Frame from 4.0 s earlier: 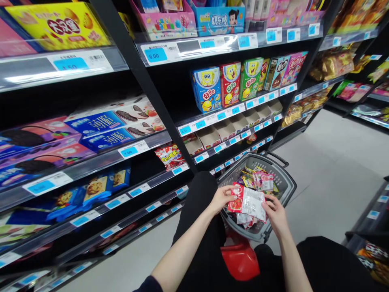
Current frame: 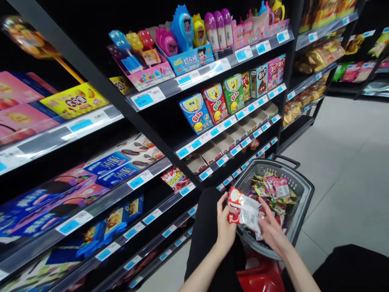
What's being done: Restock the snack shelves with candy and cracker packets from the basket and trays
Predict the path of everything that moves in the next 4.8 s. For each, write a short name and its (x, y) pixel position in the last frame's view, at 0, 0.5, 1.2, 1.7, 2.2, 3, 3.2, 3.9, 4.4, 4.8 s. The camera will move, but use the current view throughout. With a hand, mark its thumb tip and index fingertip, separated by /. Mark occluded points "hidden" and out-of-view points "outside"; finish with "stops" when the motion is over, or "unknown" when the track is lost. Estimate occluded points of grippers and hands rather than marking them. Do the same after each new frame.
red and white gummy candy packet: (245, 211) (252, 218) (251, 218) (252, 221) (253, 216) stops
left hand: (236, 213)/(236, 214) (247, 226)/(247, 210) (243, 214)/(244, 215) (247, 221)/(249, 221) (247, 224)/(253, 221) (245, 213)/(242, 215) (243, 212)/(240, 215) (246, 215)/(245, 215) (245, 214)/(246, 214) (244, 213)/(243, 213)
right hand: (259, 216)/(258, 198) (262, 224)/(258, 214) (264, 220)/(257, 215) (260, 216)/(261, 215) (264, 209)/(261, 210) (267, 212)/(270, 212) (265, 211)/(269, 214) (263, 214)/(268, 218) (263, 217)/(267, 221) (260, 214)/(268, 220)

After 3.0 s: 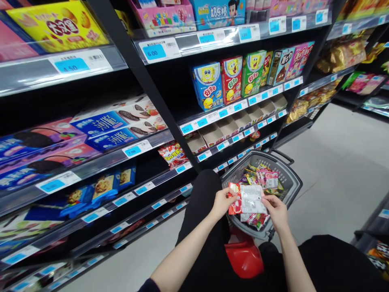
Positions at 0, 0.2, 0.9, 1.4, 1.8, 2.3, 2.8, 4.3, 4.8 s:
left hand: (240, 197)/(237, 198) (239, 196)/(235, 198) (240, 199)/(239, 199) (240, 197)/(241, 198) (239, 197)/(238, 197) (236, 194)/(240, 190) (238, 192)/(233, 200) (234, 193)/(236, 193) (238, 196)/(236, 182)

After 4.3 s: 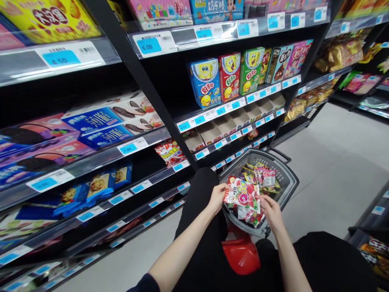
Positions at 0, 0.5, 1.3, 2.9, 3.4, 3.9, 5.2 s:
red and white gummy candy packet: (243, 195) (244, 194) (248, 199) (249, 213) (248, 213) (247, 211) (249, 208)
left hand: (231, 191)/(233, 191) (235, 194)/(233, 181) (233, 194)/(234, 192) unknown
right hand: (259, 198)/(256, 197) (256, 199)/(256, 193) (263, 202)/(260, 201) (252, 219)/(250, 223) (249, 219)/(250, 223) (246, 216)/(248, 220) (242, 208)/(243, 210)

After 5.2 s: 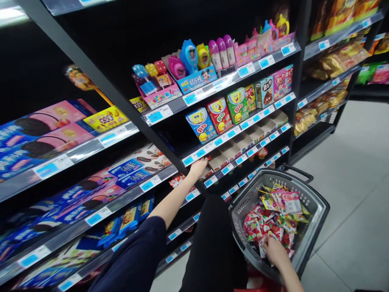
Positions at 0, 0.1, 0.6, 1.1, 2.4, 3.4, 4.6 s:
red and white gummy candy packet: hidden (207, 168) (248, 226) (258, 231) (253, 233) (256, 243) (255, 236)
left hand: (209, 167)/(207, 162) (209, 167)/(208, 163) (228, 229)/(234, 226) (237, 230)/(244, 213) (246, 230)/(243, 234) (246, 237)/(245, 236) (244, 233)/(246, 227)
right hand: (261, 241)/(263, 244) (261, 241)/(263, 245) (271, 226)/(245, 227) (271, 232)/(276, 213) (262, 232)/(263, 235) (266, 245)/(268, 244) (268, 232)/(265, 228)

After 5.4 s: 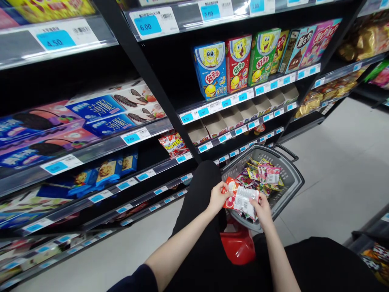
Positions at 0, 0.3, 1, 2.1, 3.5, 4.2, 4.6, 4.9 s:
red and white gummy candy packet: (242, 198) (240, 197) (253, 197) (268, 196) hidden hidden hidden hidden
red and white gummy candy packet: hidden hidden (236, 203) (237, 196) (241, 196) (248, 191) (250, 198) (250, 198)
left hand: (233, 194)/(227, 192) (233, 193)/(231, 189) (232, 188)/(235, 200) (238, 198)/(236, 195) (237, 193)/(233, 193) (232, 192)/(236, 186) (239, 193)/(231, 202) (239, 192)/(233, 200)
right hand: (249, 197)/(252, 192) (254, 202)/(250, 195) (261, 197)/(257, 200) (275, 197)/(272, 199) (254, 195)/(255, 197) (257, 198)/(259, 195) (267, 193)/(268, 204) (265, 194)/(267, 205)

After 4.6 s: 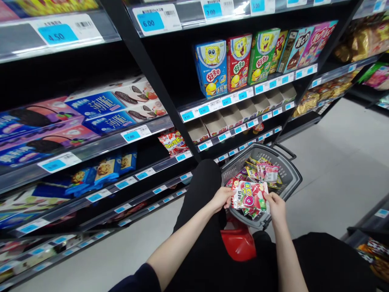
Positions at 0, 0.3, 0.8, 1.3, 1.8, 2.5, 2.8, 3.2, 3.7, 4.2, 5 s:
red and white gummy candy packet: (250, 195) (250, 195) (253, 191) (246, 193) (244, 191) (252, 205) (250, 205) (246, 205) hidden hidden hidden
orange-red and white snack bag: (173, 142) (173, 142) (173, 142) (173, 142) (173, 142) (173, 142) (172, 144) (162, 163) (231, 187) (244, 191) (246, 193)
left hand: (239, 190)/(231, 199) (239, 189)/(234, 198) (235, 183)/(239, 191) (237, 191)/(234, 181) (233, 188)/(231, 189) (181, 155)/(185, 143) (170, 142)/(171, 139) (153, 160)/(159, 163) (224, 174)/(223, 176) (240, 193)/(240, 184) (237, 186)/(232, 183)
right hand: (266, 190)/(268, 201) (264, 191)/(267, 202) (269, 195)/(266, 194) (259, 196)/(262, 188) (260, 198)/(258, 199) (259, 203)/(256, 203) (256, 203)/(253, 203) (247, 199)/(247, 199) (244, 200)/(248, 185) (252, 199)/(251, 190) (257, 193)/(259, 192)

